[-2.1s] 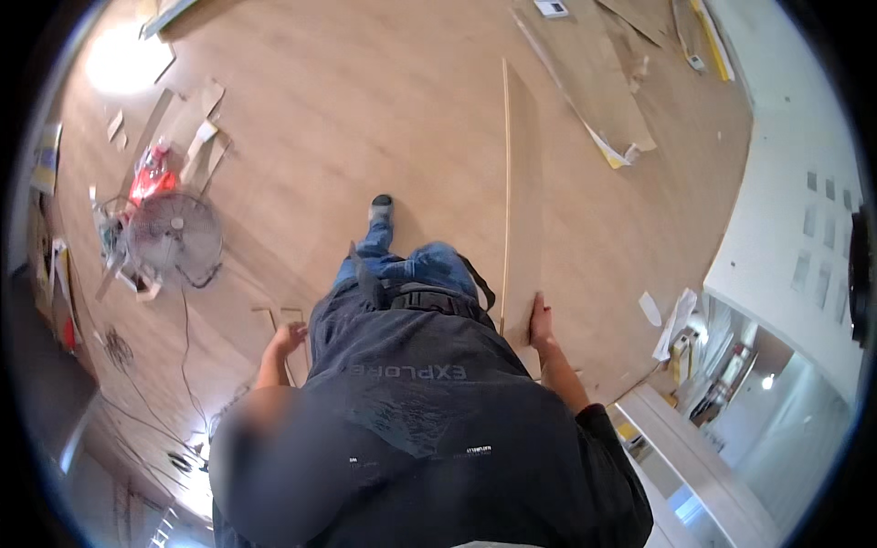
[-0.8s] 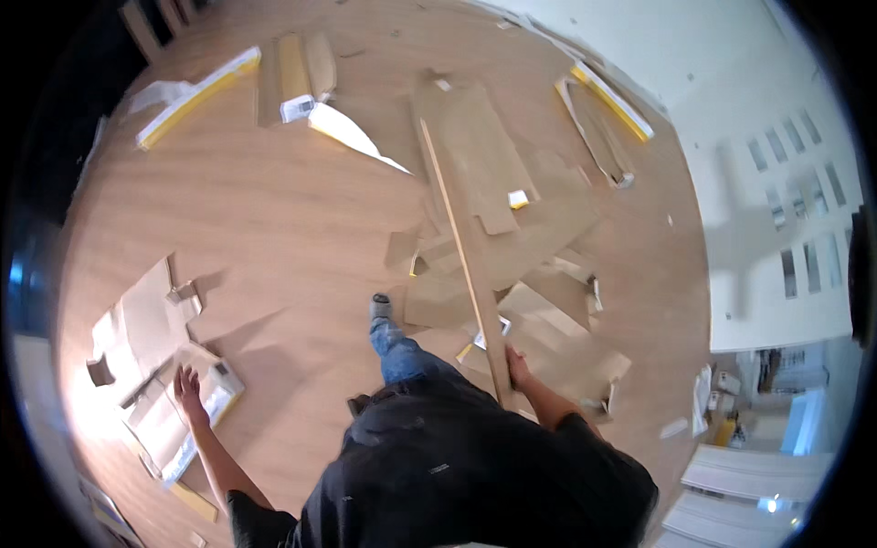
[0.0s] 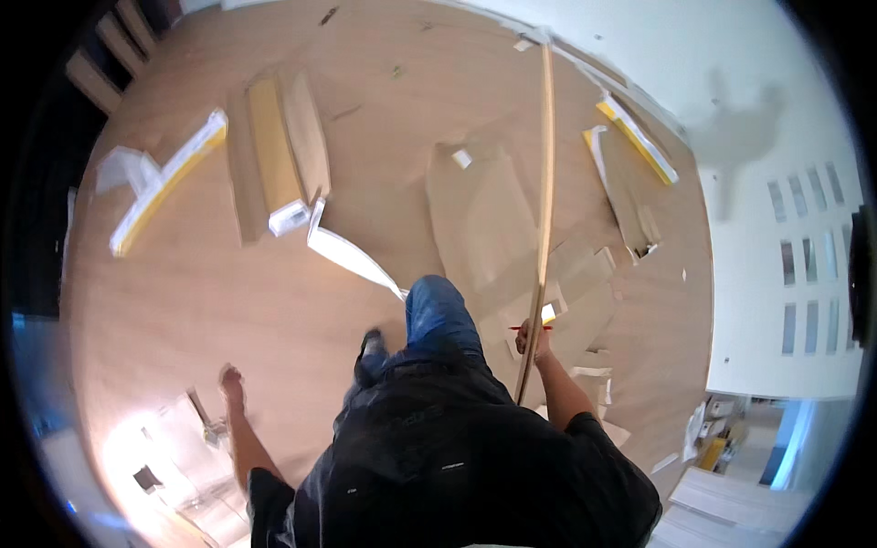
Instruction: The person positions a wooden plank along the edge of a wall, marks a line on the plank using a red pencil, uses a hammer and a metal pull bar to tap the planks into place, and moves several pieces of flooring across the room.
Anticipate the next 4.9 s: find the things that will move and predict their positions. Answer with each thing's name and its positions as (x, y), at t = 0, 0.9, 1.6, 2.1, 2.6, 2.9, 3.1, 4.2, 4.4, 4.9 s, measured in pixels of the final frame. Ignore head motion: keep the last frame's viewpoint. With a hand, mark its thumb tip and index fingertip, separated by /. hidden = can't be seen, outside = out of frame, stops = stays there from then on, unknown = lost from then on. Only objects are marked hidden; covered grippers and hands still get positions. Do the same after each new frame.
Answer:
wooden plank with curved cut end: (540, 274) (497, 67) (469, 10) outside outside outside outside (401, 22) stops
red pencil: (532, 327) (529, 90) (493, 4) outside outside outside outside (423, 21) hidden hidden
left hand: (234, 368)/(235, 363) (310, 191)/(313, 198) outside outside outside outside outside (382, 23)/(383, 25) (385, 20)/(385, 23) (388, 14)/(390, 18)
right hand: (531, 315)/(524, 330) (517, 77)/(512, 93) (491, 3)/(495, 13) outside outside outside outside (421, 23)/(418, 22) (415, 28)/(410, 28) (426, 17)/(431, 20)

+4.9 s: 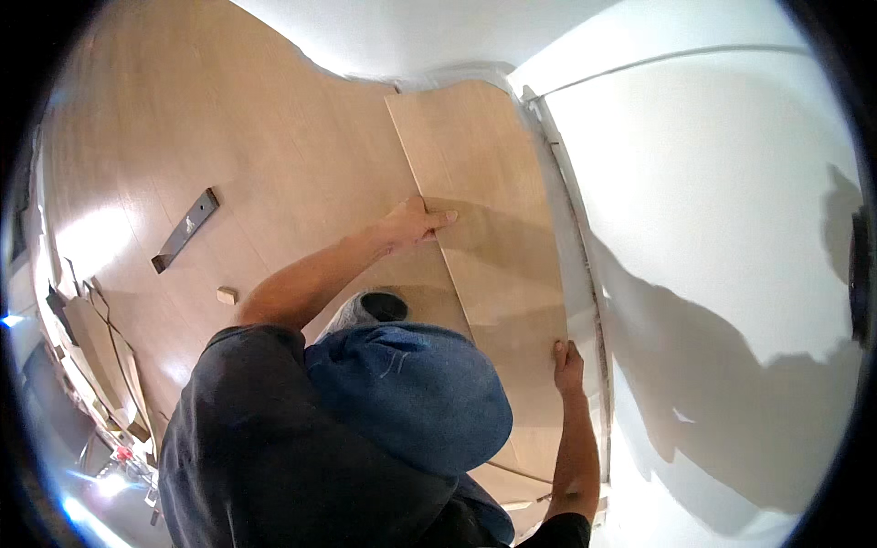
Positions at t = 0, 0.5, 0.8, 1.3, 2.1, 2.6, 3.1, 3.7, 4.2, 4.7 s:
wooden plank with curved cut end: (504, 267) (526, 253) (527, 247) (526, 243) (528, 246) (535, 266) (531, 270) (532, 270) (552, 312) (559, 304)
left hand: (457, 208)/(453, 223) (469, 196)/(444, 223) (469, 191)/(444, 218) (462, 192)/(441, 207) (453, 188)/(442, 198) (578, 243)/(589, 228) (569, 246)/(567, 235) (558, 219)/(567, 210) (531, 204)/(561, 191) (529, 181)/(559, 164)
right hand: (558, 339)/(558, 348) (589, 333)/(593, 337) (592, 328)/(597, 332) (587, 321)/(591, 323) (588, 318)/(598, 322) (588, 313)/(601, 312) (597, 350)/(605, 348) (590, 343)/(598, 335) (584, 343)/(600, 343) (588, 353)/(602, 352)

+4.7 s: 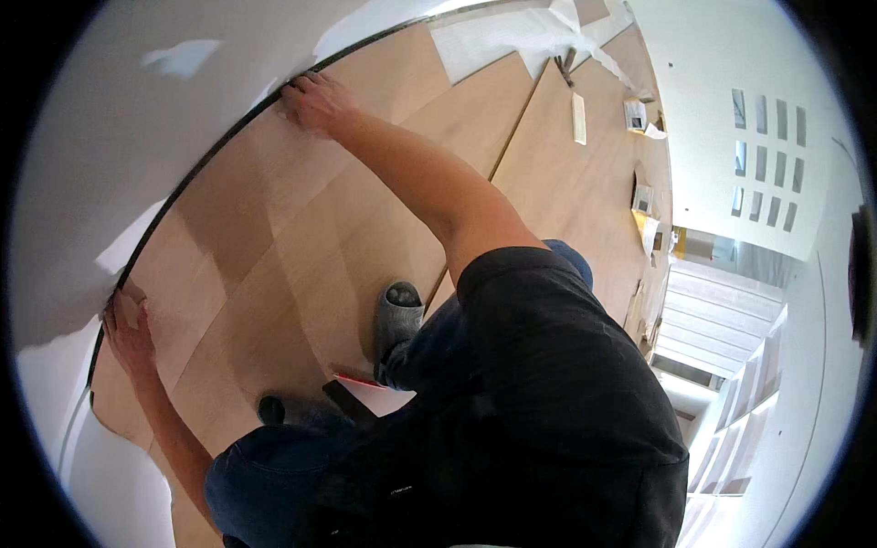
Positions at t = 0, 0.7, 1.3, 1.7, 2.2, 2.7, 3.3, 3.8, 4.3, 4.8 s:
wooden plank with curved cut end: (226, 199) (241, 214) (224, 224) (218, 225) (220, 233) (221, 235) (231, 220) (217, 245) (214, 246) (204, 242)
left hand: (138, 305)/(113, 289) (156, 277)/(137, 269) (167, 270)/(139, 263) (164, 273)/(131, 269) (164, 274)/(132, 271) (167, 275)/(146, 271) (152, 287)/(126, 280) (152, 285)/(136, 284) (144, 305)/(117, 302) (143, 307)/(116, 307)
right hand: (286, 116)/(288, 89) (318, 106)/(318, 90) (291, 133)/(277, 99) (245, 166)/(236, 126) (242, 161)/(236, 133) (252, 154)/(242, 133) (243, 146)/(242, 135) (241, 153)/(239, 142) (242, 157)/(237, 130) (238, 159)/(234, 133)

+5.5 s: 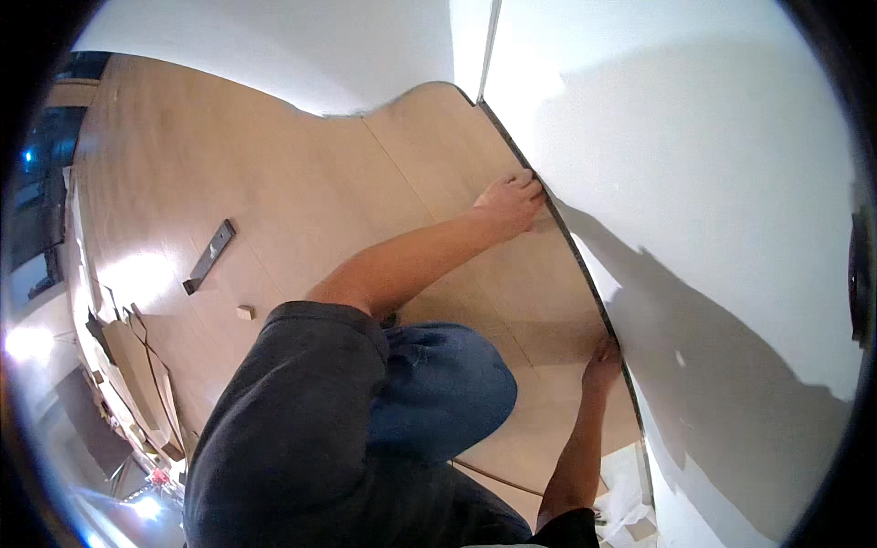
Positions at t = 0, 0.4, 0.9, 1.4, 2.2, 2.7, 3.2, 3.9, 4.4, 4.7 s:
left hand: (532, 229)/(540, 194) (534, 230)/(542, 195) (532, 226)/(543, 191) (533, 226)/(539, 194) (538, 208)/(545, 194) (511, 220)/(528, 199) (369, 188)/(383, 161) (383, 173)/(399, 147) (377, 154)/(388, 131) (308, 201)/(318, 178)
right hand: (600, 341)/(610, 333) (598, 342)/(608, 336) (599, 340)/(614, 334) (596, 341)/(608, 333) (599, 347)/(615, 340) (587, 341)/(605, 333) (596, 344)/(612, 338) (464, 324)/(493, 317) (391, 340)/(415, 330) (424, 358)/(441, 355)

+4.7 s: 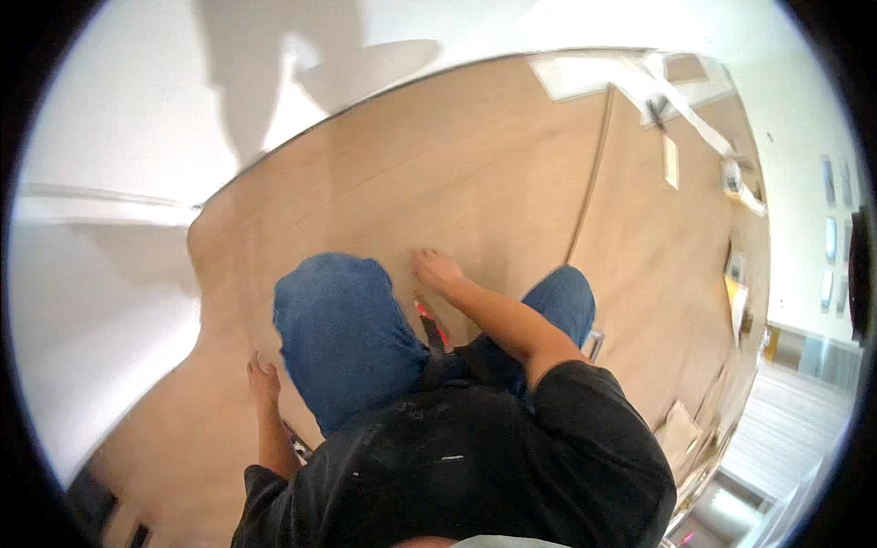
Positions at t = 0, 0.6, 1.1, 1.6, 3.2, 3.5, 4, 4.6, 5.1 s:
red pencil: (428, 316) (433, 236) (392, 183) stops
metal pull bar: (297, 443) (315, 461) (274, 320) (244, 242) hidden hidden (273, 266) (273, 266) (284, 245)
claw hammer: (658, 116) (658, 116) (658, 116) (658, 116) (663, 115) (668, 115) (608, 213) (599, 254) (524, 212)
left hand: (272, 363)/(256, 352) (321, 450)/(301, 451) (289, 292)/(267, 293) (252, 214)/(234, 222) (569, 149)/(574, 137) (567, 149)/(571, 136) (579, 140)/(580, 131) (256, 364)/(247, 360) (265, 211)/(249, 220)
right hand: (417, 279)/(420, 262) (437, 253)/(448, 245) (445, 245)/(452, 230) (530, 259)/(537, 253) (645, 129)/(650, 125) (649, 130)/(653, 128) (574, 257)/(576, 244) (584, 255)/(583, 244) (515, 219)/(518, 207)

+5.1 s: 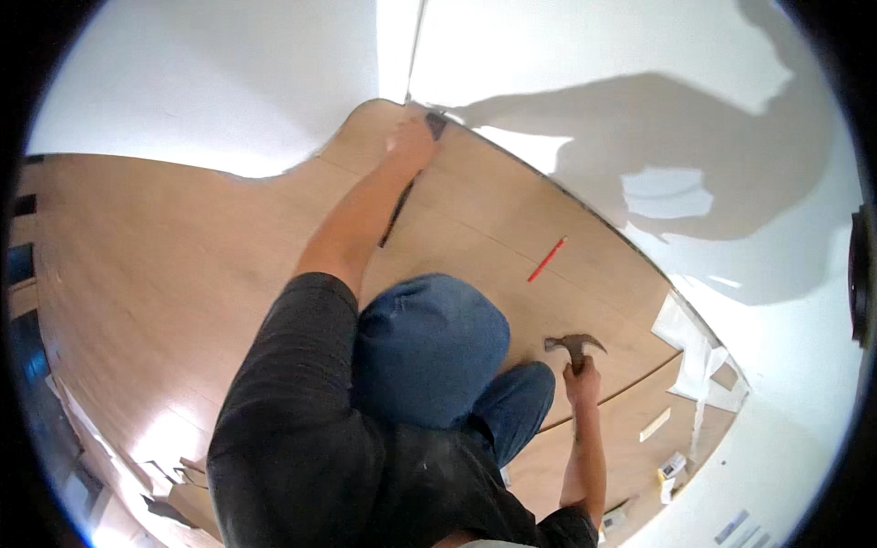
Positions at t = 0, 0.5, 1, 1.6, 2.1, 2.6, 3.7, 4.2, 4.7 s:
red pencil: (547, 259) (547, 259) (547, 259) (547, 259) (551, 258) (442, 152) (376, 124) stops
claw hammer: (578, 367) (434, 252) (440, 261) (467, 296) (454, 301) stops
left hand: (439, 141)/(416, 127) (439, 151)/(419, 129) (436, 152)/(415, 126) (343, 213)/(346, 190) (349, 191)/(351, 166) (343, 191)/(350, 165) (337, 204)/(342, 174) stops
right hand: (570, 365)/(578, 360) (415, 246)/(426, 239) (413, 247)/(423, 232) (451, 272)/(466, 273) (541, 272)/(552, 273) (434, 182)/(439, 164) (371, 133)/(380, 120) stops

